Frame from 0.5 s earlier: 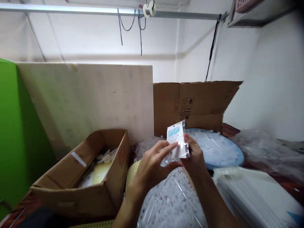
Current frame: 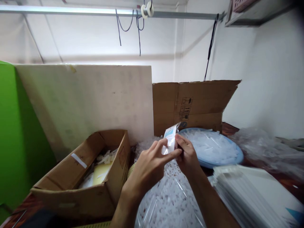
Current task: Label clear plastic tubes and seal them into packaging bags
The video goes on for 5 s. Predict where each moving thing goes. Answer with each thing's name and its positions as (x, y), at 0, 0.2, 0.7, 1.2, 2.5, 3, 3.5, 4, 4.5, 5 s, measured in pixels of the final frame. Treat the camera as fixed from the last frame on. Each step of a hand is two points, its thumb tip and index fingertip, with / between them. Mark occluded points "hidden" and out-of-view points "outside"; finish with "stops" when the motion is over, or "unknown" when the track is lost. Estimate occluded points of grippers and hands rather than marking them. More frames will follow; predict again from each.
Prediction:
clear plastic tube: hidden hidden hidden hidden hidden hidden (183, 137) (159, 143) (164, 147) (163, 146)
left hand: (160, 156)/(182, 150) (161, 151)/(168, 146) (155, 144)/(144, 160) (165, 158)/(160, 166) unknown
right hand: (176, 135)/(180, 148) (176, 134)/(179, 147) (198, 130)/(189, 134) (198, 143)/(199, 147) unknown

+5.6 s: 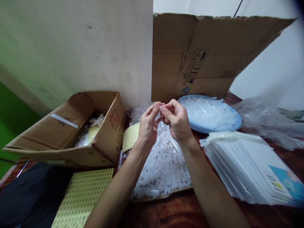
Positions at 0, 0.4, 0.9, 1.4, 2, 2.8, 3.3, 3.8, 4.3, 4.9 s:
clear plastic tube: (160, 112) (162, 108) (160, 124) (160, 108) (158, 107) (154, 110) (155, 109) (151, 112) (145, 116) (145, 120)
left hand: (160, 104)/(162, 105) (160, 106)/(161, 105) (145, 104)/(145, 102) (156, 110)/(156, 107) (154, 106)/(154, 106) (147, 103)/(142, 116) (144, 100)/(138, 115) (136, 97)/(139, 100) (130, 97)/(133, 104) (136, 98)/(132, 115)
right hand: (160, 106)/(165, 111) (163, 105)/(164, 110) (159, 125)/(159, 126) (163, 107)/(156, 110) (162, 105)/(157, 103) (158, 108)/(159, 105) (155, 108)/(156, 109) (151, 113)/(151, 112) (145, 114)/(146, 122) (145, 116)/(147, 125)

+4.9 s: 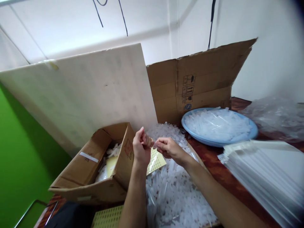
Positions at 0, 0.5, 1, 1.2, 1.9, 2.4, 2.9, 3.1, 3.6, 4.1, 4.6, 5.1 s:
clear plastic tube: (155, 144) (178, 132) (171, 136) (174, 135) (175, 134) (175, 134) (175, 135) (175, 135) (175, 134) (172, 139) (172, 139) (180, 136)
small yellow sticker sheet: (155, 161) (155, 158) (156, 151) (163, 144) (162, 139) (161, 141) (161, 145) (161, 147) (160, 137) (158, 136) (158, 138) (152, 152)
left hand: (144, 128)/(143, 143) (159, 162)/(154, 151) (164, 141)/(161, 131) (167, 142)/(164, 126) (162, 133)/(163, 133) (161, 133)/(162, 134) (160, 134)/(161, 135) (160, 134)/(161, 136) (164, 134)/(164, 138) (168, 137)/(168, 140) (168, 139)/(160, 128) (159, 142)/(155, 135)
right hand: (154, 141)/(158, 149) (174, 124)/(174, 130) (162, 138)/(162, 141) (164, 137)/(163, 141) (164, 135)/(161, 135) (164, 135)/(160, 136) (163, 135)/(159, 137) (163, 135)/(159, 137) (164, 132)/(160, 133) (165, 136)/(162, 138) (166, 138)/(161, 139) (177, 130)/(163, 126)

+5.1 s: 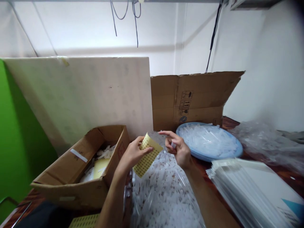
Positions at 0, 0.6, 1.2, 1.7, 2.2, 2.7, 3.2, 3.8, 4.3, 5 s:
clear plastic tube: (173, 145) (184, 142) (197, 142) (197, 143) (188, 139) (173, 143) (172, 144) (176, 143) (178, 142) (200, 154)
clear plastic tube: hidden hidden hidden hidden hidden hidden hidden (161, 140) (161, 137) (175, 144)
small yellow sticker sheet: (147, 156) (149, 181) (144, 182) stops
left hand: (153, 148)/(150, 141) (160, 176)/(155, 158) (180, 179)/(181, 175) (172, 164)/(172, 167) (162, 150)/(164, 149) (176, 170)/(177, 171) (175, 169)/(177, 170) (155, 138)/(154, 140) (156, 135)/(155, 136) (162, 146)/(162, 143)
right hand: (172, 139)/(159, 134) (189, 135)/(185, 128) (192, 143)/(192, 145) (191, 143)/(194, 145) (182, 137)/(178, 131) (170, 143)/(164, 136) (169, 145)/(163, 138) (165, 141)/(165, 140) (165, 137)/(166, 139) (175, 145)/(175, 145)

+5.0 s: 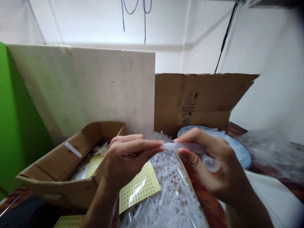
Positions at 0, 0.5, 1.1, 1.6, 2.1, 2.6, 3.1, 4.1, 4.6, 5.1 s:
clear plastic tube: (209, 163) (210, 163) (205, 165) (187, 145) (195, 146) (181, 149) (190, 141) (182, 142) (183, 142) (171, 150)
clear plastic tube: (178, 147) (182, 146) (177, 147) (173, 135) (177, 133) (166, 130) (165, 138) (156, 134) (160, 133) (146, 146)
left hand: (162, 148)/(162, 145) (168, 147)/(169, 143) (164, 148)/(166, 148) (156, 153)/(155, 152) (152, 130)/(157, 134) (154, 126)/(159, 123) (156, 130)/(162, 130) (149, 129)/(153, 128) (147, 125)/(159, 122) (141, 126)/(161, 120)
right hand: (179, 148)/(178, 148) (183, 148)/(183, 149) (178, 149)/(177, 150) (174, 136)/(174, 139) (179, 135)/(178, 138) (170, 137)/(167, 129) (170, 132)/(165, 142) (163, 135)/(162, 142) (160, 136)/(163, 133) (149, 151)/(153, 149)

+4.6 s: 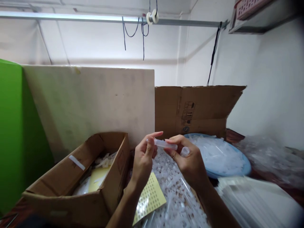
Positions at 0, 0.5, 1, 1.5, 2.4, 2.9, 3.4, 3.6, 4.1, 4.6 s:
clear plastic tube: (185, 151) (175, 160) (170, 160) (165, 163) (222, 142) (255, 164) (265, 161) (273, 146) (189, 152) (172, 155)
clear plastic tube: (164, 144) (153, 157) (150, 156) (148, 164) (215, 138) (247, 152) (257, 151) (270, 140) (184, 147) (168, 150)
clear packaging bag with card: hidden hidden hidden hidden outside outside (208, 170) (180, 156) (173, 177) (161, 167)
left hand: (152, 137)/(162, 134) (148, 139)/(165, 132) (150, 134)/(163, 140) (149, 145)/(157, 178) (175, 182)/(178, 182) outside/(265, 209) unknown
right hand: (165, 147)/(166, 144) (156, 162)/(158, 159) (154, 159)/(157, 159) (152, 165)/(156, 173) (211, 127)/(211, 137) (223, 141)/(218, 150) (237, 135)/(219, 147) (260, 123)/(227, 135) (188, 132)/(187, 142) (188, 132)/(167, 132)

